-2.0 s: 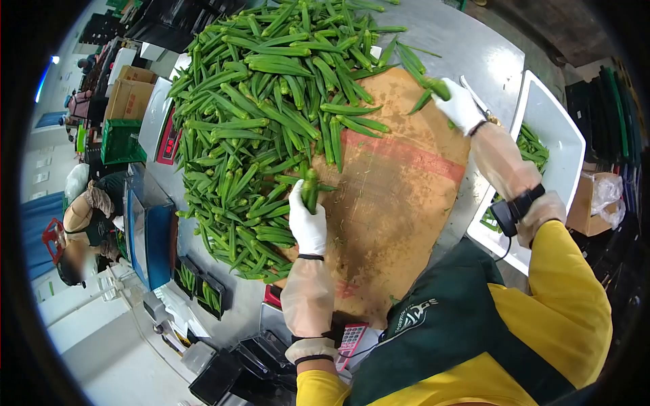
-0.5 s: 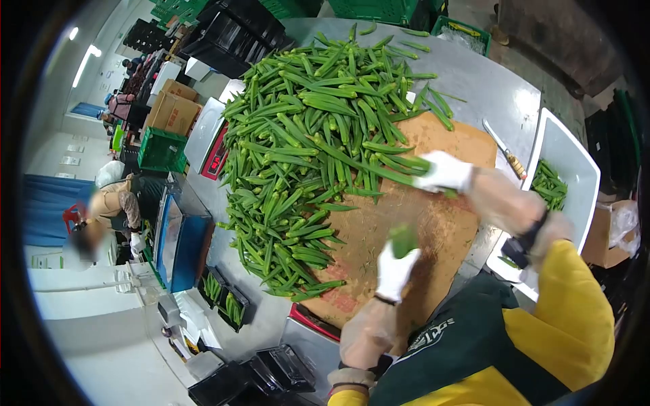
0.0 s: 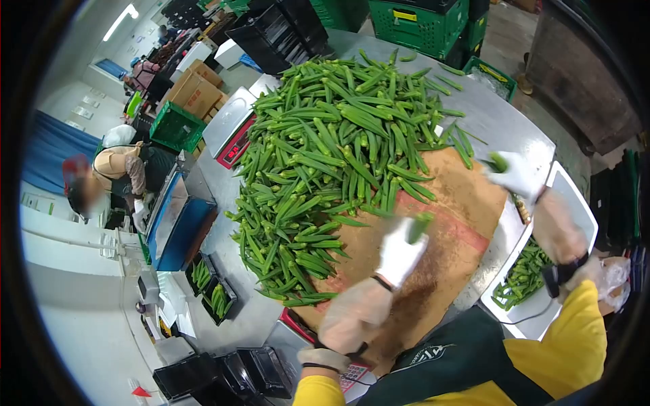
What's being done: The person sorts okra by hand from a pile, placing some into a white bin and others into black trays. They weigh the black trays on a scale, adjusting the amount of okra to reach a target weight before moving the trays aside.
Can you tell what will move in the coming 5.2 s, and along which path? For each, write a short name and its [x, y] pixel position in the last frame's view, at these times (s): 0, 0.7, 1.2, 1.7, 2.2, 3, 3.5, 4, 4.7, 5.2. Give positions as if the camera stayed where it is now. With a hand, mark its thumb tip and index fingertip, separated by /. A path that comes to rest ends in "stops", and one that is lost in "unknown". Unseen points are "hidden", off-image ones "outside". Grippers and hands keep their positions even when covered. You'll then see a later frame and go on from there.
black plastic tray: [266, 370] [266, 370] [266, 370] [266, 370] [266, 370] [253, 389] [257, 382] stops
bunch of okra: [417, 227] [340, 189] [379, 307] [372, 330] [327, 359] [246, 398] outside outside stops
small bunch of okra: [497, 162] [367, 125] [414, 277] [407, 329] [368, 334] [350, 355] [347, 356] [341, 355] [351, 343] [341, 357]
left hand: [426, 236]/[419, 224] [352, 202]/[337, 187] [354, 298]/[383, 275] [366, 326]/[383, 304] [332, 348]/[333, 313] [253, 393]/[247, 365] [242, 388]/[237, 376] [336, 363]/[332, 349] [257, 382]/[244, 376] [322, 372]/[304, 359]
right hand: [488, 177]/[486, 163] [376, 143]/[383, 122] [411, 282]/[394, 277] [393, 339]/[386, 314] [357, 335]/[350, 318] [335, 357]/[326, 338] [333, 357]/[327, 343] [326, 363]/[316, 348] [336, 341]/[329, 328] [327, 359]/[320, 348]

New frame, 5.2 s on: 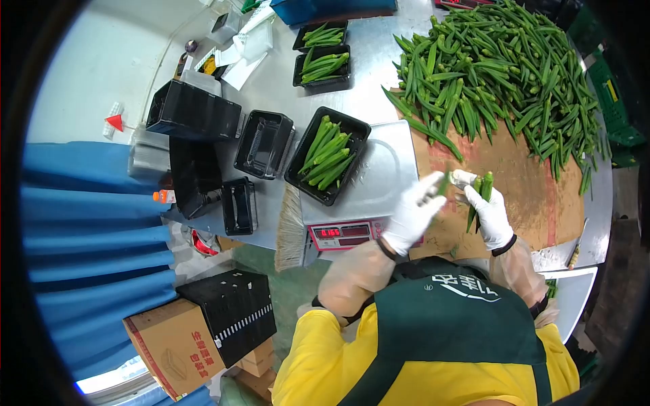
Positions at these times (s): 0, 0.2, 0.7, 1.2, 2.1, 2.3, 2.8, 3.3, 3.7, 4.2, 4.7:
black plastic tray: [327, 155] [327, 155] [327, 155] [327, 155] [332, 96] [338, 80] [347, 77] stops
black plastic tray: [264, 144] [264, 144] [264, 144] [264, 144] [264, 144] [264, 144] [262, 143] [260, 126] [373, 171] [361, 168] [361, 168]
small bunch of okra: [480, 198] [490, 198] [496, 209] [492, 212] [487, 211] [495, 211] [492, 218] [494, 212] [384, 176] [364, 174] [364, 174]
left hand: [439, 199]/[435, 170] [331, 149]/[325, 131] [244, 187]/[243, 179] [271, 179]/[269, 171] [304, 111]/[308, 112] [302, 94]/[305, 97] [271, 153]/[270, 154] [264, 145]/[263, 143] [375, 207]/[365, 169] [369, 179]/[372, 165] [338, 84]/[345, 75]
right hand: [468, 189]/[461, 175] [480, 186]/[471, 173] [487, 196]/[480, 187] [482, 201]/[475, 191] [480, 196]/[476, 188] [489, 193]/[485, 186] [489, 205]/[481, 198] [501, 202]/[492, 189] [408, 193]/[402, 157] [506, 204]/[505, 195] [513, 216]/[512, 213]

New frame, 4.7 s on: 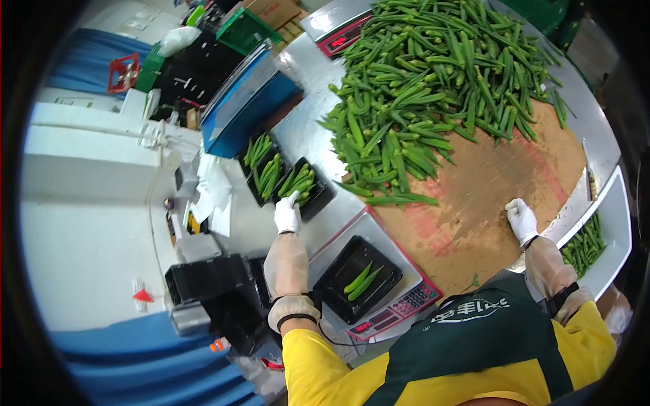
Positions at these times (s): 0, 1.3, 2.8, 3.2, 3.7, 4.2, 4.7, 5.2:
okra pod: hidden [373, 171] hidden [414, 212] hidden hidden hidden hidden
left hand: [297, 205]/[297, 193] [375, 196]/[370, 183] [292, 197]/[287, 194] [412, 237]/[407, 203] [354, 216]/[344, 195] [451, 96]/[435, 75] [450, 94]/[430, 63] [479, 165]/[476, 143]
right hand: [512, 211]/[510, 209] [381, 177]/[377, 169] [413, 188]/[406, 184] [401, 224]/[393, 223] [568, 257]/[571, 242] [517, 105]/[512, 83] [473, 82]/[473, 51] [523, 154]/[509, 139]

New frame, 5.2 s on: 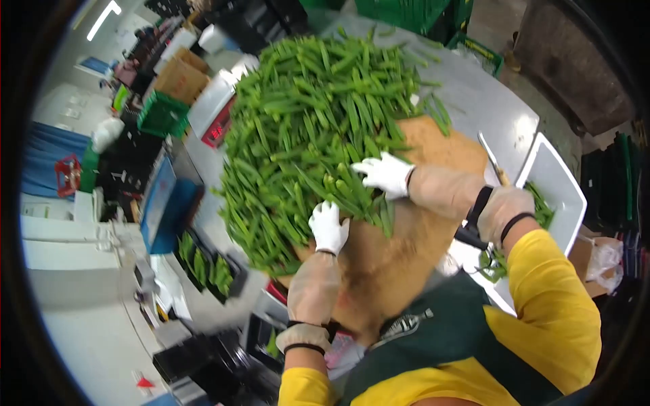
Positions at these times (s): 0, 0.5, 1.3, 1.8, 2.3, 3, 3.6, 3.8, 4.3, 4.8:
okra pod: hidden hidden hidden hidden [377, 214] [505, 221] hidden hidden hidden hidden
left hand: [346, 221]/[336, 202] [351, 278]/[345, 259] [370, 285]/[347, 257] [419, 292]/[409, 260] [402, 282]/[395, 263] [376, 222]/[370, 195] [384, 286]/[380, 259] [396, 297]/[394, 272] [372, 311]/[359, 294] [330, 302]/[327, 295]
right hand: [387, 196]/[368, 186] [456, 175]/[439, 165] [443, 201]/[433, 171] [411, 250]/[399, 233] [391, 230]/[383, 223] [501, 230]/[496, 216] [441, 204]/[438, 199] [447, 205]/[444, 200] [546, 218]/[548, 210] [435, 261]/[427, 255]

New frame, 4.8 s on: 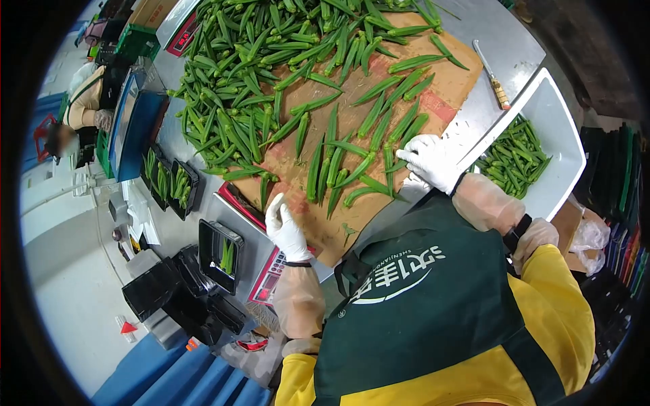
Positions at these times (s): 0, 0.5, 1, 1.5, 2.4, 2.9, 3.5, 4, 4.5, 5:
curved okra pod: [401, 163] [408, 164] [458, 100] hidden hidden hidden hidden hidden hidden hidden
bunch of okra: hidden hidden [333, 199] [361, 167] [391, 186] [356, 190] [300, 187] [293, 184] [299, 183] [317, 176]
small bunch of okra: hidden hidden hidden hidden [445, 135] [407, 137] [404, 132] [343, 141] [389, 106] [353, 121]
left hand: [283, 205]/[280, 196] [306, 178]/[302, 173] [336, 218]/[330, 211] [361, 178]/[358, 164] [384, 189]/[389, 174] [360, 184]/[363, 171] [313, 185]/[305, 181] [309, 184]/[303, 178] [311, 187]/[295, 179] [329, 179]/[320, 172]
right hand: [412, 164]/[402, 154] [411, 170]/[402, 158] [450, 106]/[444, 94] [427, 142]/[420, 129] [448, 143]/[443, 133] [421, 142]/[412, 131] [417, 143]/[410, 127] [352, 149]/[350, 134] [404, 117]/[392, 95] [362, 135]/[355, 109]

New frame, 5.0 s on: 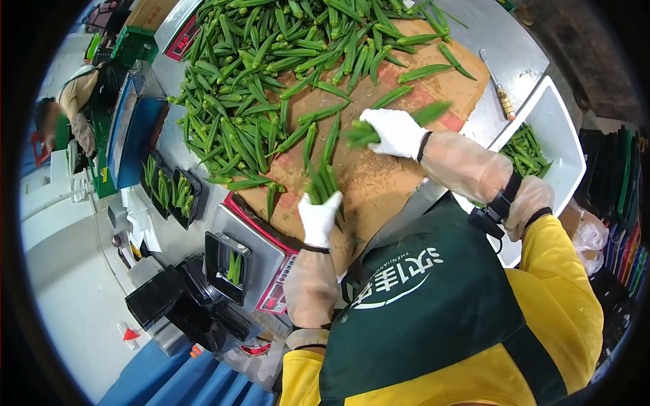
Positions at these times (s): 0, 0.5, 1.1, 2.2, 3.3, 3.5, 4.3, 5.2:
black plastic tray: [226, 267] [226, 267] [226, 267] [226, 267] [226, 267] [227, 268] [177, 197] [181, 195]
bunch of okra: [323, 185] [329, 150] [330, 164] [229, 265] stops
small bunch of okra: [364, 133] [373, 124] [349, 181] [328, 202] [385, 220] [388, 220] [318, 214] [343, 186]
left hand: [338, 192]/[330, 184] [345, 152]/[344, 136] [315, 177]/[331, 153] [202, 282]/[182, 275] [252, 281]/[232, 281] [250, 290]/[238, 287] [184, 219]/[177, 216] [202, 286]/[202, 284]
right hand: [373, 148]/[365, 121] [369, 127]/[356, 118] [344, 198]/[332, 147] [332, 183]/[309, 175] [399, 223]/[375, 219] [390, 220]/[383, 219] [316, 228]/[309, 218] [332, 190]/[326, 177]

